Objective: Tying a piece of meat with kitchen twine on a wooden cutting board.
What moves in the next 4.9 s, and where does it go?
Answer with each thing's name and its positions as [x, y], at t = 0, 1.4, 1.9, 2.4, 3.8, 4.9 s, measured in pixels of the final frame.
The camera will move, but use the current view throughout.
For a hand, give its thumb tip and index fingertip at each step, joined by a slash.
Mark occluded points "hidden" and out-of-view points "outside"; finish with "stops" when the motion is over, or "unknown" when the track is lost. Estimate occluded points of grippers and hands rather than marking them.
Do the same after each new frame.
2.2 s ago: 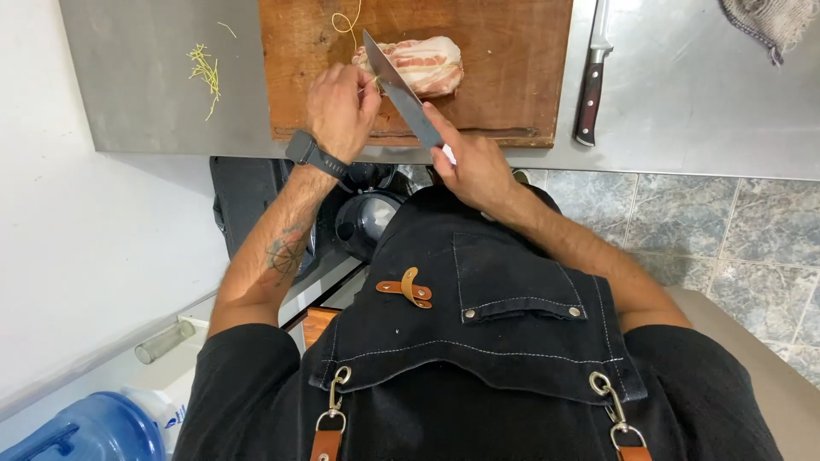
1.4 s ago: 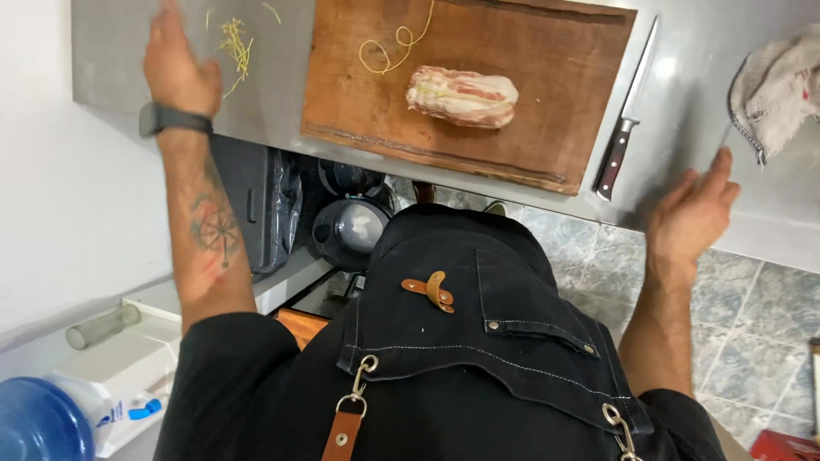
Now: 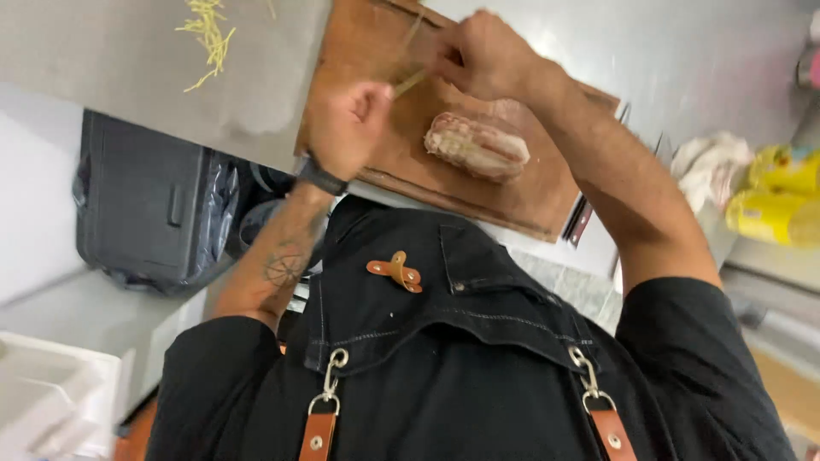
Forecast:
long yellow kitchen twine: [409, 83] [388, 136] [401, 131] [403, 127] [450, 105] [462, 114]
left hand: [388, 89]/[390, 96] [456, 181]/[442, 194] [467, 192]/[451, 195] [462, 193]/[448, 193] [472, 136]/[470, 131] [473, 170]/[465, 180]
right hand: [440, 58]/[465, 70] [482, 104]/[498, 111] [493, 79]/[502, 86] [517, 74]/[520, 100] [482, 135]/[479, 141] [485, 130]/[487, 133]

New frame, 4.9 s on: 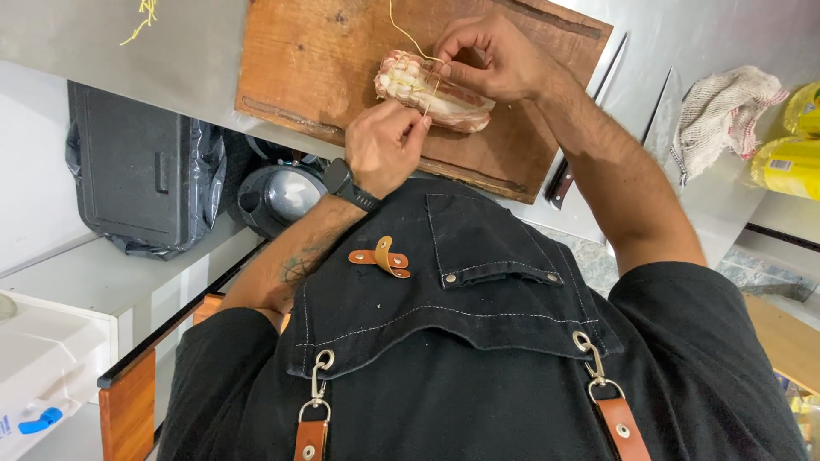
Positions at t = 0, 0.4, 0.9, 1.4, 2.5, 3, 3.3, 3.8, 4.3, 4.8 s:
long yellow kitchen twine: [423, 55] [428, 46] [426, 42] [420, 41] outside outside [407, 20] [427, 30] [443, 25] [437, 33]
left hand: [423, 118]/[418, 132] [425, 123]/[413, 137] [428, 130]/[413, 141] [434, 130]/[429, 117] [435, 72]/[434, 73] [452, 50]/[461, 54] [413, 69]/[407, 74] [430, 67]/[429, 69] [432, 78]/[435, 68] [439, 85]/[437, 87]
right hand: [434, 70]/[437, 73] [439, 56]/[445, 65] [436, 49]/[449, 64] [432, 49]/[444, 63] [422, 74]/[430, 71] [418, 72]/[421, 70] [422, 70]/[416, 84] [420, 64]/[410, 74] [424, 75]/[420, 76] [425, 74]/[420, 76]

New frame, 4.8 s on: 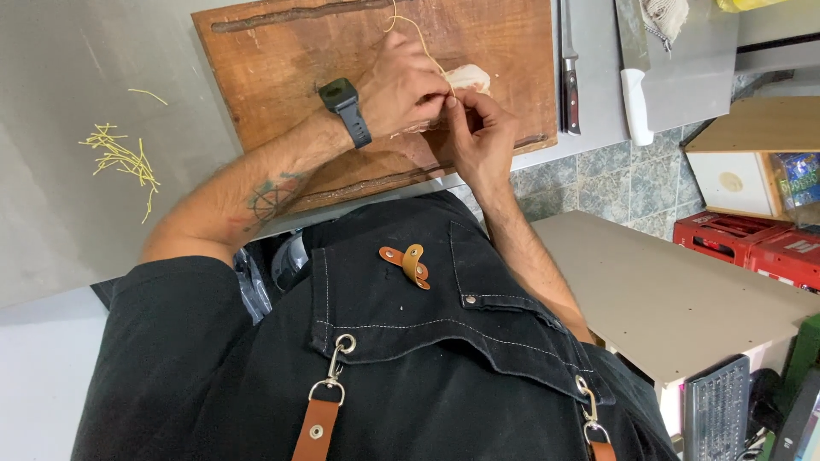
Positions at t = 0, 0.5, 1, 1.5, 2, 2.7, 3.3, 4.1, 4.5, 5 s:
white-handled chef's knife: [632, 55] [632, 55] [632, 55] [632, 55] [632, 55] [632, 55] [608, 85] [469, 154] [639, 57] [656, 55]
long yellow kitchen twine: [430, 56] [436, 51] [437, 50] [450, 45] [438, 88] [394, 33] [356, 56] [374, 30] [242, 94] [246, 44]
short yellow twine offcut: hidden hidden hidden hidden hidden hidden hidden hidden [195, 132] [171, 119]
left hand: [446, 96]/[444, 98] [449, 97]/[441, 84] [448, 95]/[445, 101] [440, 83]/[432, 89] [435, 75]/[424, 73] [443, 128]/[447, 79] [427, 114]/[411, 114] [442, 99]/[433, 106] [183, 116]/[160, 99] [119, 179]/[78, 177]
right hand: [449, 98]/[442, 102] [456, 97]/[449, 93] [459, 103]/[457, 102] [456, 109]/[455, 114] [446, 121]/[446, 124] [602, 99]/[613, 86] [606, 121]/[604, 99] [475, 180]/[474, 131] [622, 106]/[636, 78] [640, 97]/[657, 69]

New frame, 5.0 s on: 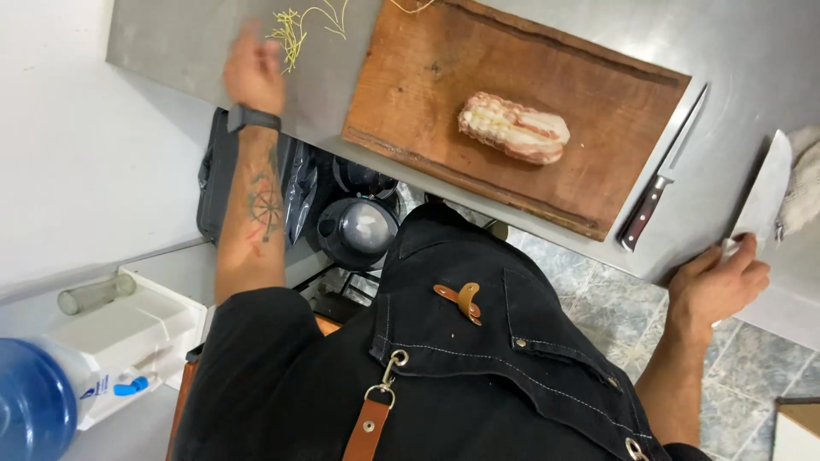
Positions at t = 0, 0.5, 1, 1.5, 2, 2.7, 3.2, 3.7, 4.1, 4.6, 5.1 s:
white-handled chef's knife: [753, 218] [708, 136] stops
long yellow kitchen twine: [410, 9] [395, 51] [428, 66] [442, 96] [419, 106] [458, 118] [457, 119] [452, 120] [524, 94] [506, 84] [509, 86]
left hand: [269, 39]/[248, 19] [383, 8]/[389, 12] [396, 77]/[369, 39] [423, 110]/[420, 127] [438, 136]/[434, 163] [491, 167]/[475, 187] [511, 163]/[497, 184] [504, 174]/[488, 181] [532, 91]/[511, 103] [524, 112]/[513, 104] [519, 127]/[520, 131]
right hand: [716, 250]/[748, 232] [572, 136]/[592, 106] [430, 120]/[437, 123] [454, 77]/[461, 78] [470, 80]/[482, 78] [537, 103]/[545, 106] [572, 60]/[577, 75] [579, 33]/[585, 62] [521, 110]/[518, 108] [521, 102]/[520, 123] [518, 102]/[509, 106]

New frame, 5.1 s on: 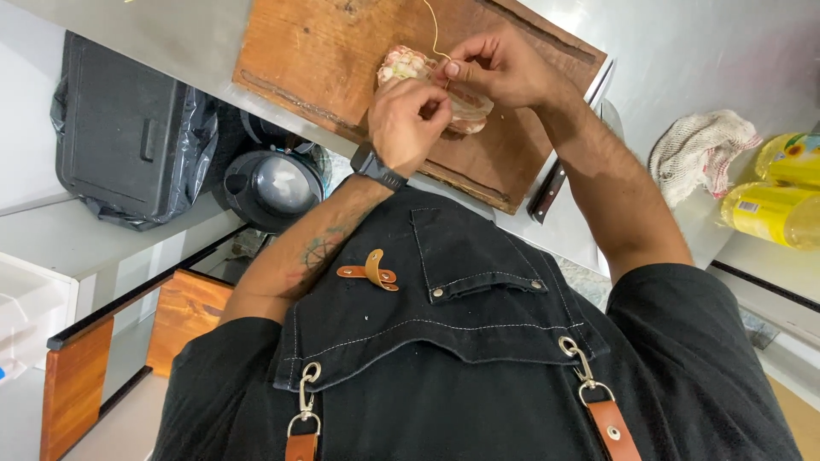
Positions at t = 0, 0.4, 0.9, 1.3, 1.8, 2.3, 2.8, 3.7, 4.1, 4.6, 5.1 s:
long yellow kitchen twine: [437, 50] [449, 46] [455, 46] [454, 44] [454, 48] [456, 40] [462, 34] [433, 10] [430, 2] outside outside
left hand: [443, 99]/[445, 103] [440, 91]/[441, 96] [447, 99]/[442, 99] [449, 104]/[440, 76] [447, 104]/[436, 110] [438, 125]/[427, 134] [434, 130]/[428, 134] [443, 130]/[426, 130] [435, 110]/[419, 116] [454, 79]/[458, 79] [453, 63]/[448, 70]
right hand: [443, 73]/[434, 76] [455, 67]/[446, 76] [457, 64]/[448, 73] [457, 63]/[448, 72] [456, 61]/[448, 72] [452, 48]/[455, 64] [461, 37]/[468, 57] [484, 99]/[481, 86] [439, 104]/[437, 103] [442, 84]/[441, 91] [448, 80]/[440, 90]

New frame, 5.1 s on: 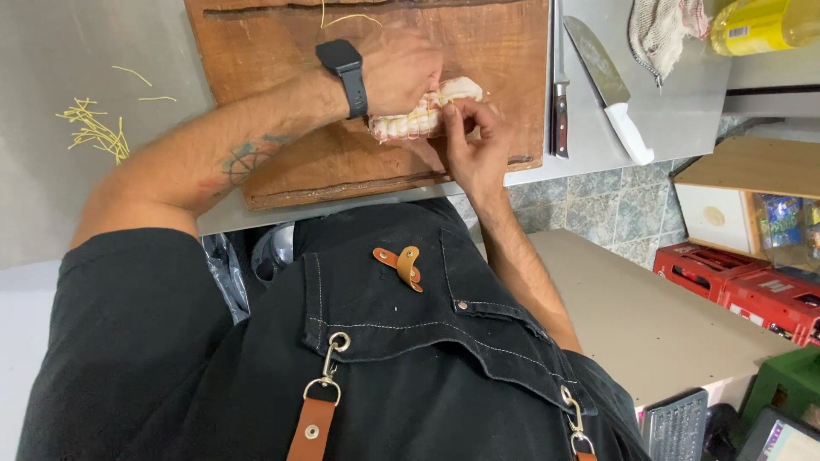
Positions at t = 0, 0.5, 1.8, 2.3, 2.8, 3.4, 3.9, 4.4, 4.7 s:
long yellow kitchen twine: [365, 18] [448, 86] [419, 43] [428, 40] [428, 42] [428, 26] [337, 17] [385, 48] [371, 82]
left hand: [428, 81]/[425, 88] [491, 71]/[459, 75] [437, 110]/[430, 118] [444, 109]/[447, 98] [451, 107]/[448, 107] [442, 93]/[430, 89] [431, 72]/[428, 66] [427, 108]/[425, 112] [419, 120]/[436, 117]
right hand: [450, 109]/[444, 120] [444, 99]/[436, 116] [447, 101]/[442, 108] [444, 105]/[440, 109] [454, 107]/[449, 109] [450, 115]/[450, 118] [450, 140]/[455, 133] [607, 128]/[624, 111] [621, 129]/[628, 105]

